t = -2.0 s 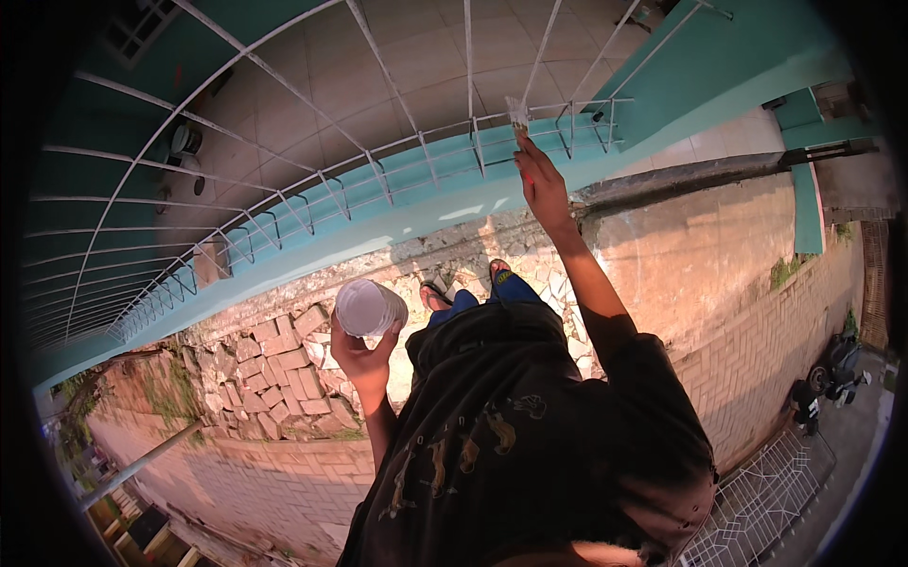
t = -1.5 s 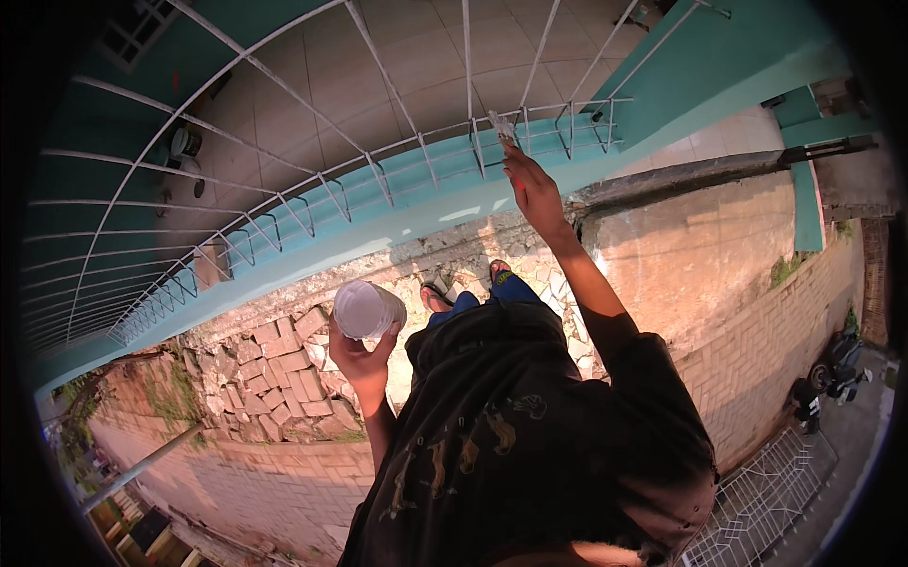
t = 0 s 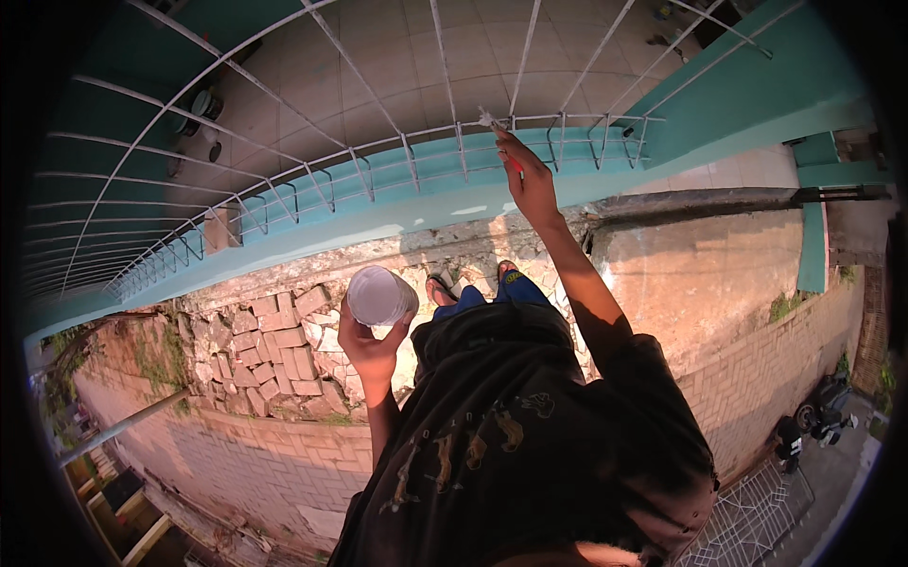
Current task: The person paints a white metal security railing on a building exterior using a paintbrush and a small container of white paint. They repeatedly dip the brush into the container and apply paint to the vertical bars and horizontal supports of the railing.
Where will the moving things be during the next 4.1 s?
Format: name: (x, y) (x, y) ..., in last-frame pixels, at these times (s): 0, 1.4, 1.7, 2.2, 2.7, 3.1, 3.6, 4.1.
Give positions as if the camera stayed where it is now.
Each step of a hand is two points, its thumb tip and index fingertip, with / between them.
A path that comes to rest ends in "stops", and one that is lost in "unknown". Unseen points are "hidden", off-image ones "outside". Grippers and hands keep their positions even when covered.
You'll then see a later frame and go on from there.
small white plastic paint cup: (380, 296) (387, 299) (391, 282) (395, 277) (391, 282) (386, 294) stops
paintbrush with red handle: (499, 135) (486, 153) (482, 162) (501, 143) (504, 137) (488, 148) (486, 176) (487, 202)
left hand: (408, 316)/(363, 284) (411, 317)/(371, 286) (419, 299)/(380, 266) (424, 296)/(385, 261) (418, 302)/(378, 267) (414, 312)/(373, 280) stops
right hand: (497, 162)/(496, 150) (491, 186)/(489, 176) (491, 188)/(488, 178) (496, 181)/(494, 170) (499, 179)/(495, 169) (492, 185)/(488, 175) (491, 215)/(486, 204) (492, 218)/(488, 208)

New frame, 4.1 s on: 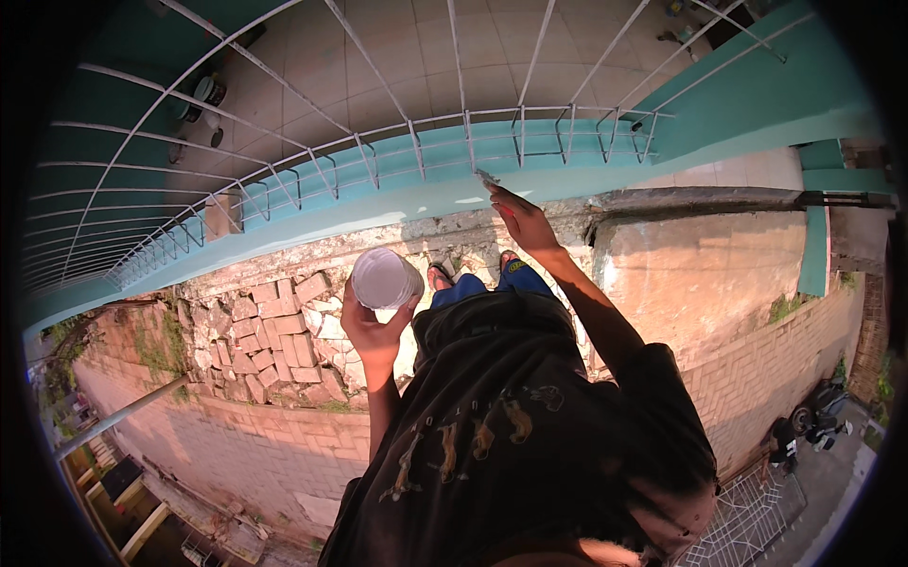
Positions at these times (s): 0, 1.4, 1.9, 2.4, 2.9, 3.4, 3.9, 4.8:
small white plastic paint cup: (384, 279) (391, 273) (393, 275) (390, 276) (388, 270) (401, 260) (406, 257) (404, 267)
paintbrush with red handle: (495, 190) (548, 165) (564, 167) (574, 182) (549, 166) (562, 166) (548, 179) (556, 181)
left hand: (412, 298)/(371, 265) (417, 294)/(374, 259) (421, 293)/(378, 256) (414, 290)/(372, 256) (415, 290)/(373, 255) (428, 282)/(391, 245) (430, 278)/(394, 241) (430, 286)/(392, 246)
right hand: (500, 206)/(496, 196) (575, 170)/(567, 164) (583, 176)/(578, 169) (587, 185)/(584, 177) (546, 188)/(547, 179) (555, 190)/(555, 179) (554, 185)/(551, 174) (577, 185)/(572, 178)

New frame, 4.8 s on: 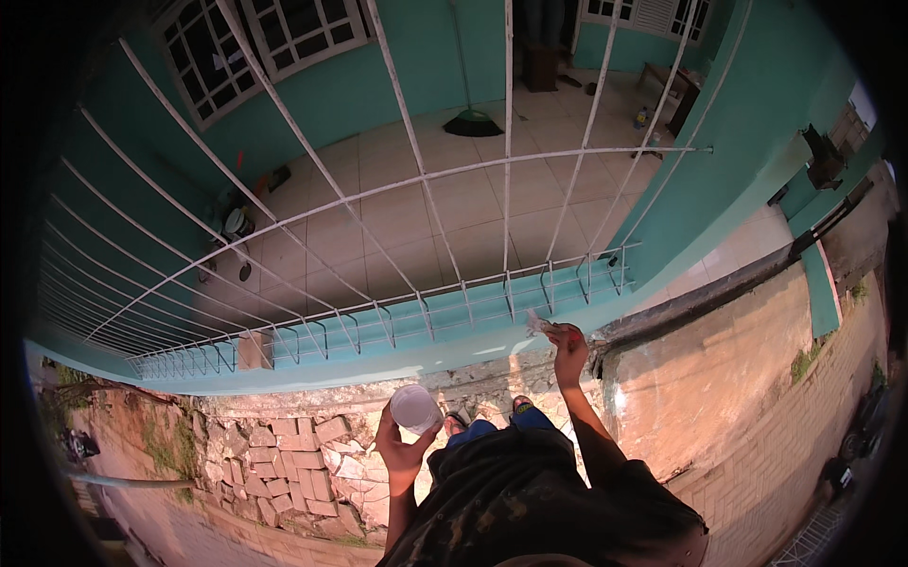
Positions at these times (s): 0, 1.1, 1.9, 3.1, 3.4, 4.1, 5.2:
small white plastic paint cup: (416, 410) (403, 417) (399, 419) (403, 415) (399, 417) (401, 412) (406, 418)
paintbrush with red handle: (546, 327) (536, 294) (536, 292) (541, 291) (542, 289) (542, 296) (585, 283)
left hand: (437, 425)/(405, 393) (425, 433)/(390, 404) (421, 434)/(387, 408) (426, 431)/(392, 401) (422, 432)/(386, 403) (421, 427)/(387, 399) (428, 432)/(394, 404)
right hand: (564, 327)/(560, 322) (543, 292)/(539, 291) (552, 289)/(547, 285) (546, 291)/(543, 289) (543, 298)/(543, 291) (538, 310)/(538, 301) (580, 291)/(582, 284)

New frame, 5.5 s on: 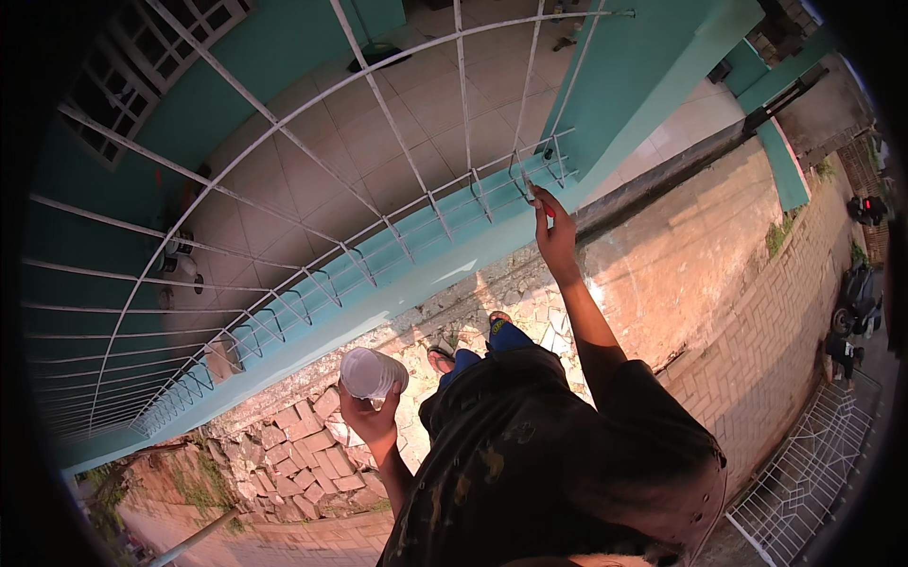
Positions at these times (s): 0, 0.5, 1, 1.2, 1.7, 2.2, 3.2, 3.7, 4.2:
small white plastic paint cup: (372, 374) (390, 350) (429, 350) (427, 350) (442, 340) (452, 345) (460, 339) stops
paintbrush with red handle: (533, 196) (536, 185) (549, 173) (546, 180) (574, 169) (565, 166) (566, 172) (570, 188) (583, 181)
left hand: (397, 383)/(351, 362) (416, 362)/(370, 336) (454, 363)/(409, 338) (454, 361)/(406, 339) (468, 352)/(422, 330) (479, 355)/(434, 337) (489, 352)/(447, 332) (487, 348)/(442, 330) (488, 345)/(442, 327)
right hand: (539, 204)/(538, 192) (563, 175)/(554, 174) (550, 176)/(546, 173) (559, 177)/(553, 173) (584, 169)/(577, 164) (580, 169)/(577, 163) (579, 180)/(575, 173) (581, 200)/(577, 189) (603, 190)/(595, 185)

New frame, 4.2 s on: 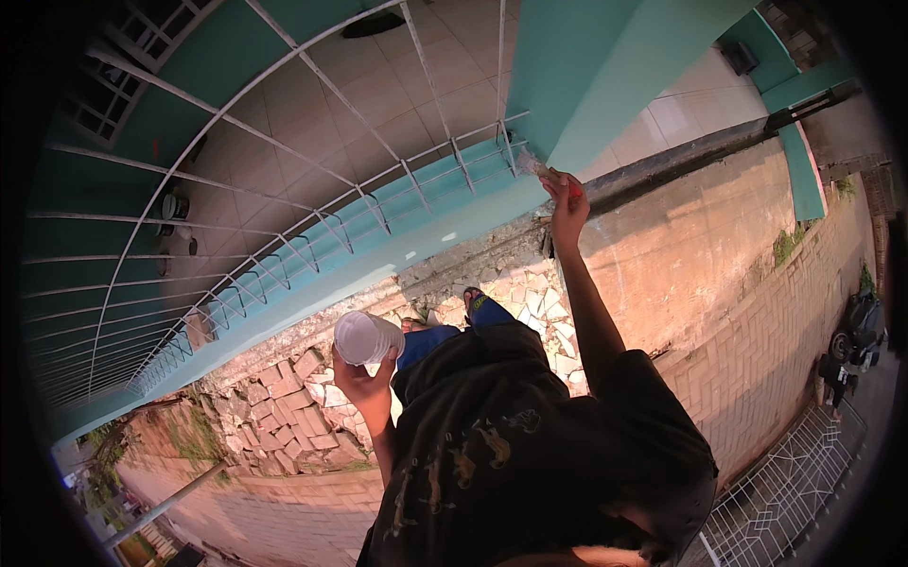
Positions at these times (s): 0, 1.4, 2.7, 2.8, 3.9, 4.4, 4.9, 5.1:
small white plastic paint cup: (366, 339) (365, 343) (373, 365) (372, 365) (395, 451) (404, 482) (421, 482) (436, 492)
paintbrush with red handle: (542, 170) (528, 172) (529, 150) (528, 149) (497, 306) (449, 341) (407, 359) (388, 406)
left hand: (393, 350)/(349, 328) (392, 356)/(347, 335) (400, 375)/(361, 352) (400, 376)/(361, 353) (417, 456)/(380, 447) (425, 485)/(390, 480) (443, 488)/(407, 480) (459, 498)/(419, 485)
right hand: (563, 182)/(557, 175) (531, 198)/(533, 183) (536, 157)/(534, 150) (536, 156)/(535, 150) (524, 300)/(517, 296) (478, 330)/(471, 326) (450, 360)/(428, 362) (414, 403)/(395, 417)

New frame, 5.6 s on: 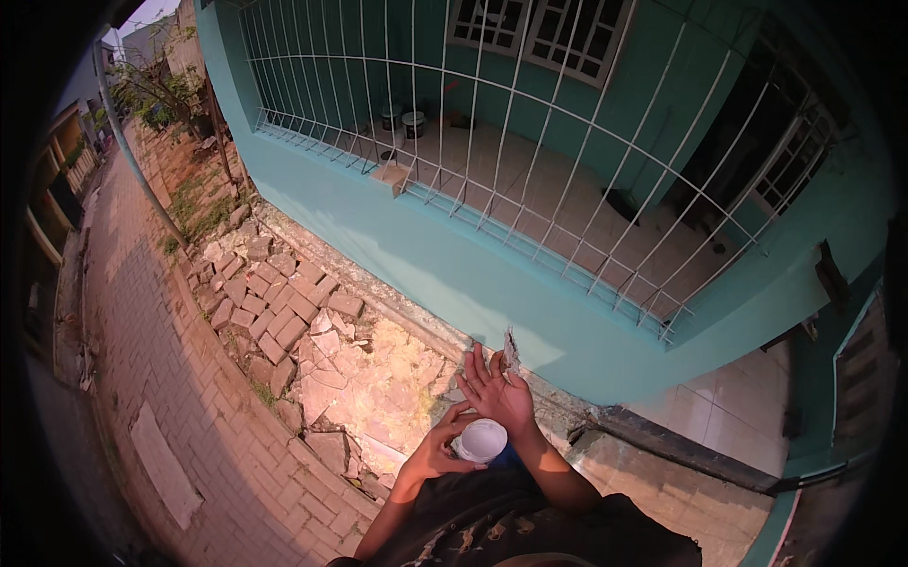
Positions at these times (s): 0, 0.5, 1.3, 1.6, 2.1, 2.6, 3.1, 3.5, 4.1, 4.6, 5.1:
paintbrush with red handle: (509, 357) (512, 357) (527, 354) (526, 356) (526, 356) (508, 364) (504, 368) (497, 371) (514, 363) (522, 364) (525, 358)
right hand: (510, 359)/(500, 354) (516, 358)/(499, 342) (520, 365)/(518, 349) (521, 356)/(513, 350) (522, 360)/(512, 350) (518, 356)/(503, 342) (519, 357)/(502, 346) (515, 356)/(485, 343) (521, 356)/(508, 353) (527, 363)/(514, 340) (529, 357)/(524, 344)

